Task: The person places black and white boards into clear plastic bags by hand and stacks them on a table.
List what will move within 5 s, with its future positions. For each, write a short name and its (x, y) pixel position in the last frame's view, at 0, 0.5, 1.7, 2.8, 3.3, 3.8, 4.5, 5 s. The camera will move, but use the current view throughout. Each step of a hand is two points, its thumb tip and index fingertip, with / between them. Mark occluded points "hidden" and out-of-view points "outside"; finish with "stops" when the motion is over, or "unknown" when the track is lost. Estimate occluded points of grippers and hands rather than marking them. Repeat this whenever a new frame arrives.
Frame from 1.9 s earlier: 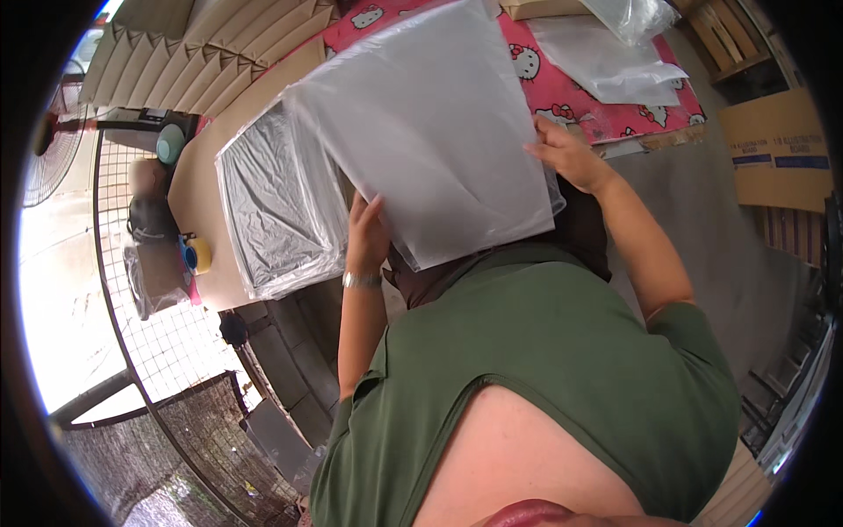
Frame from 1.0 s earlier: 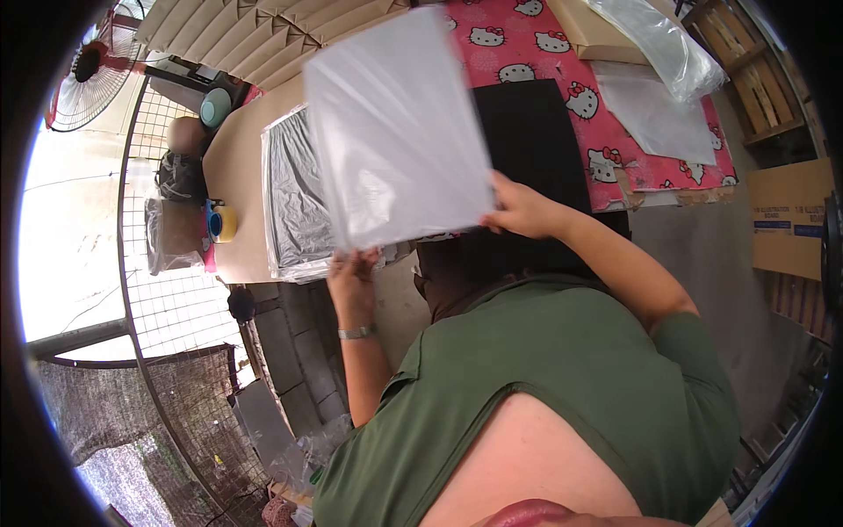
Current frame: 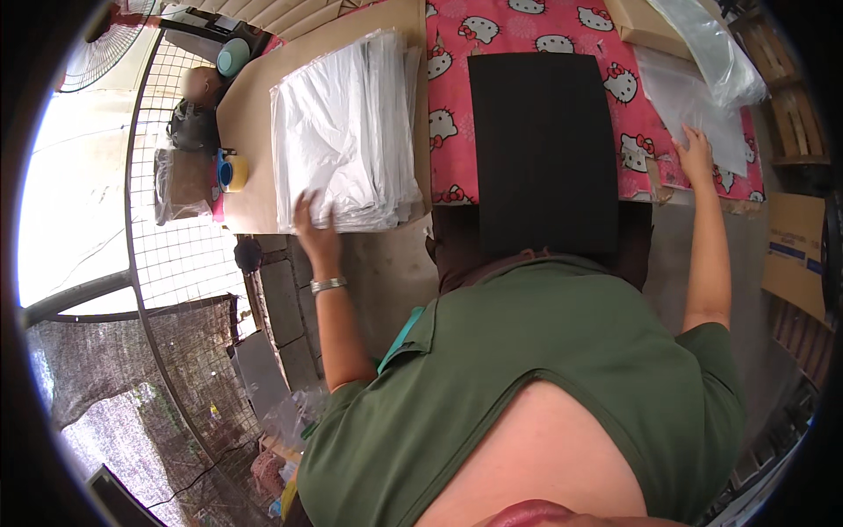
clear plastic bag: (688, 112) (701, 113) (582, 204) (581, 209) (561, 187) (589, 171) (541, 120) (530, 65)
clear plastic bag: hidden hidden hidden hidden hidden (581, 236) (522, 212) (509, 175)
left hand: (330, 206)/(317, 192) (380, 219)/(373, 218) (506, 158)/(521, 159) (516, 171)/(510, 166) (447, 208)/(467, 201) (480, 228)/(485, 212) (402, 143)/(428, 134) (458, 71)/(458, 67)
right hand: (679, 135)/(684, 123) (688, 140)/(692, 136) (546, 140)/(548, 152) (569, 124)/(568, 134) (612, 138)/(600, 153) (643, 103)/(631, 112) (621, 110)/(605, 92) (586, 59)/(586, 49)

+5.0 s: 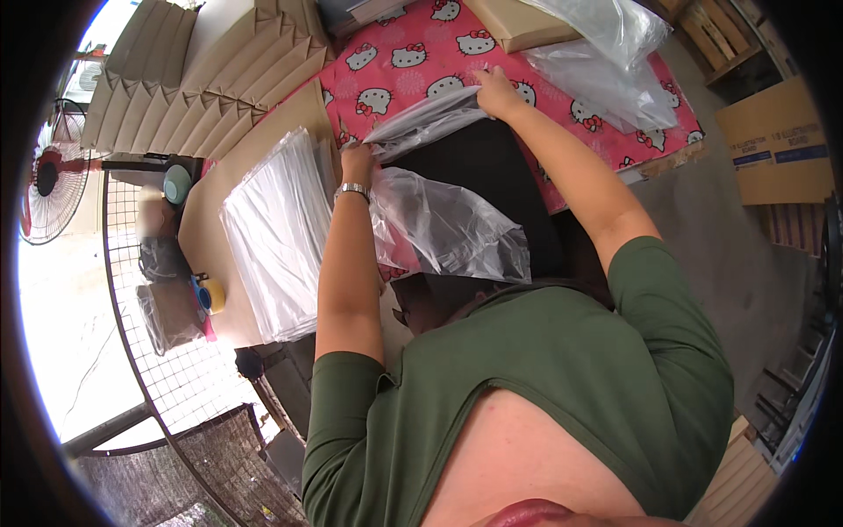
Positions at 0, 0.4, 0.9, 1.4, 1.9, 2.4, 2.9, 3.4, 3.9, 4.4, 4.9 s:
black and white board: (474, 171) (470, 165) (442, 152) (468, 285) (513, 325) (513, 330) (492, 267) (265, 232) (278, 250) (271, 245) (271, 245)
clear plastic bag: (424, 121) (422, 116) (440, 147) (474, 290) (513, 325) (513, 330) (493, 266) (265, 231) (278, 250) (271, 245) (271, 245)
clear plastic bag: (448, 227) (447, 221) (315, 296) hidden hidden hidden hidden (336, 307) (332, 344) (343, 349) (401, 285)
left hand: (368, 150)/(367, 145) (363, 147)/(365, 152) (197, 251)/(208, 236) (318, 308)/(323, 311) (398, 234)/(402, 239) (413, 296)/(411, 271) (410, 251)/(410, 245) (254, 313)/(260, 311) (260, 347)/(261, 346) (319, 328)/(275, 289) (372, 270)/(331, 215)
right hand: (475, 89)/(472, 78) (474, 83)/(473, 82) (573, 16)/(551, 23) (611, 212)/(587, 181) (538, 181)/(531, 172) (565, 244)/(542, 220) (502, 188)/(494, 180) (324, 267)/(321, 241) (339, 321)/(333, 283) (337, 317)/(289, 260) (394, 236)/(372, 218)

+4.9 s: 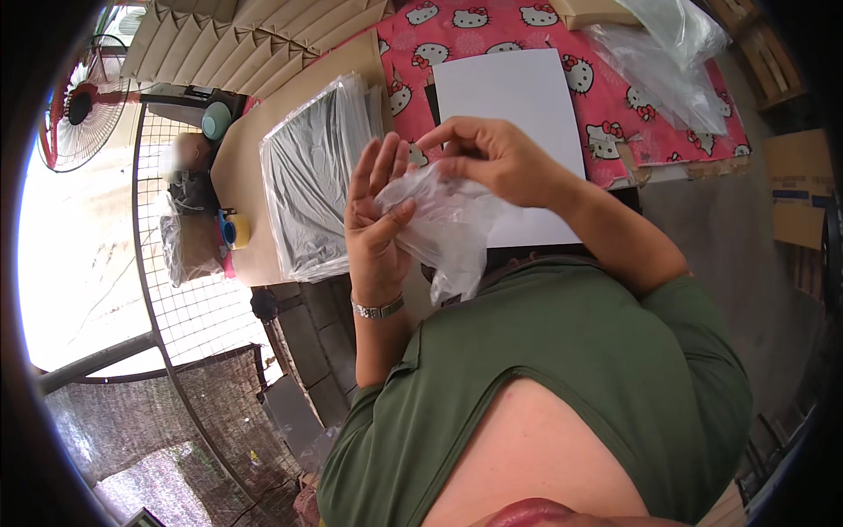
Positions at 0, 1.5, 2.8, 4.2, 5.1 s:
clear plastic bag: (441, 224) (555, 169) (492, 26) (529, 336) (504, 226)
black and white board: (516, 112) (516, 112) (506, 132) (527, 337) (505, 226)
left hand: (414, 203)/(381, 143) (442, 208)/(453, 195) (382, 48)/(393, 50) (441, 225)/(443, 228) (453, 236)/(452, 230)
right hand: (442, 173)/(423, 152) (587, 92)/(565, 96) (559, 7)/(558, 19) (597, 203)/(594, 194) (582, 204)/(574, 199)

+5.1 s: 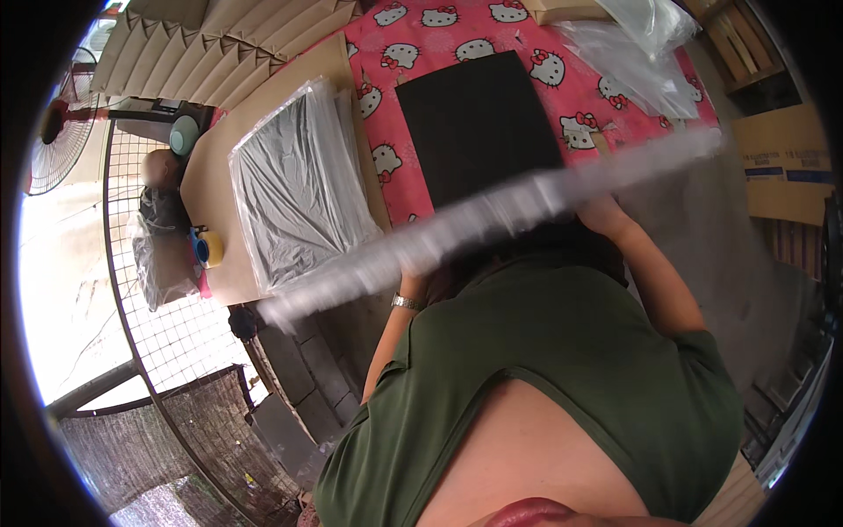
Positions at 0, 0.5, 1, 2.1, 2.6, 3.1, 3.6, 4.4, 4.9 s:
clear plastic bag: (487, 221) (274, 171) (287, 186) (312, 174) stops
black and white board: (487, 221) (275, 170) (288, 186) (312, 174) stops
clear plastic bag: hidden (631, 70) (631, 70) (631, 70) (590, 125) (520, 210) (517, 214) (464, 229) (520, 229)
left hand: (432, 236)/(430, 231) (270, 260)/(270, 258) (261, 274)/(262, 270) (441, 201)/(442, 191) (497, 213)/(494, 178) (466, 192)/(461, 182) (460, 179)/(452, 169) (389, 190)/(400, 208) (452, 220)/(454, 221)
right hand: (561, 196)/(553, 191) (363, 194)/(359, 184) (372, 234)/(360, 218) (600, 94)/(612, 90) (538, 192)/(523, 186) (495, 162)/(494, 158) (496, 156)/(496, 160) (507, 259)/(492, 255) (491, 172)/(484, 174)

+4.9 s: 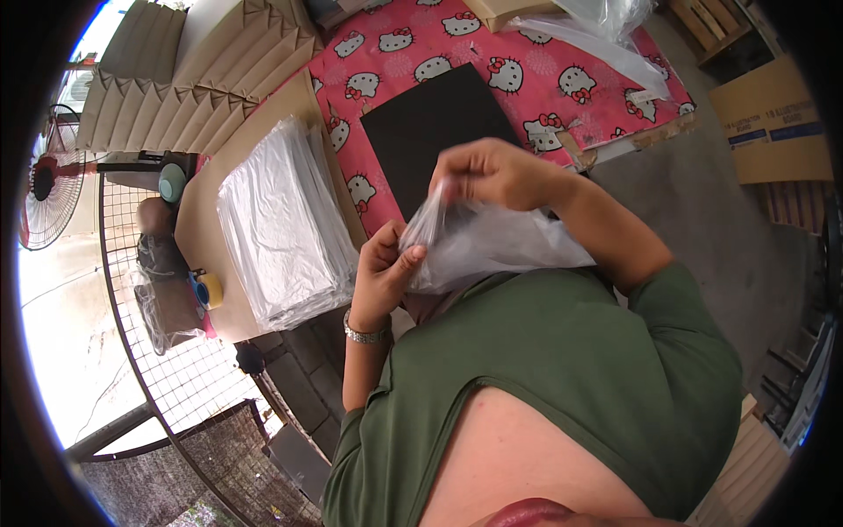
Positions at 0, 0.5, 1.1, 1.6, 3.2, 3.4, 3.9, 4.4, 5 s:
black and white board: (428, 132) (428, 132) (428, 132) (428, 132) (406, 131) (399, 170) (487, 288) (510, 305) (524, 292)
clear plastic bag: (485, 244) (460, 196) (421, 170) (428, 152) (406, 126) (400, 170) (486, 287) (510, 305) (523, 292)
clear plastic bag: hidden hidden (468, 241) (456, 230) (353, 257) (367, 266) hidden hidden hidden
left hand: (418, 245)/(422, 245) (378, 282)/(394, 255) (335, 238)/(338, 212) (323, 208)/(346, 195) (212, 192)/(230, 168) (251, 208)/(265, 193) (384, 253)/(389, 258) (393, 231)/(392, 231) (416, 238)/(418, 219)
right hand: (445, 195)/(441, 197) (523, 72)/(502, 83) (496, 135)/(490, 142) (496, 102)/(476, 92) (502, 7)/(489, 14) (548, 98)/(521, 87) (560, 184)/(548, 170) (542, 164)/(537, 148) (518, 179)/(507, 172)

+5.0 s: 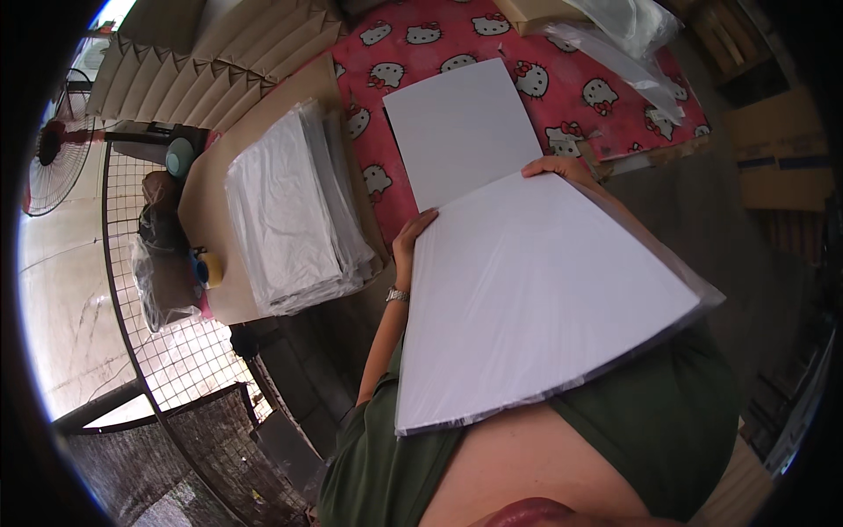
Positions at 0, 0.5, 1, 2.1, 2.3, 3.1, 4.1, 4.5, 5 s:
black and white board: (533, 296) (313, 152) (279, 216) (278, 224) (276, 221) (268, 233) (285, 223) (285, 218) (290, 216)
clear plastic bag: (533, 296) (315, 151) (280, 215) (279, 224) (277, 221) (268, 233) (285, 223) (285, 218) (290, 216)
clear plastic bag: hidden (422, 256) (342, 299) (370, 321) (375, 322) (402, 268) (429, 278) (430, 274) (428, 271)
left hand: (430, 232)/(434, 214) (329, 257)/(335, 263) (276, 318)/(275, 309) (327, 286)/(314, 277) (330, 285)/(318, 275) (392, 243)/(374, 207) (264, 306)/(261, 302) (261, 302)/(259, 300) (285, 296)/(273, 308)
right hand: (538, 185)/(527, 177) (418, 161)/(414, 150) (346, 252)/(353, 249) (357, 274)/(351, 270) (361, 283)/(347, 277) (400, 215)/(403, 213) (457, 215)/(478, 222) stops

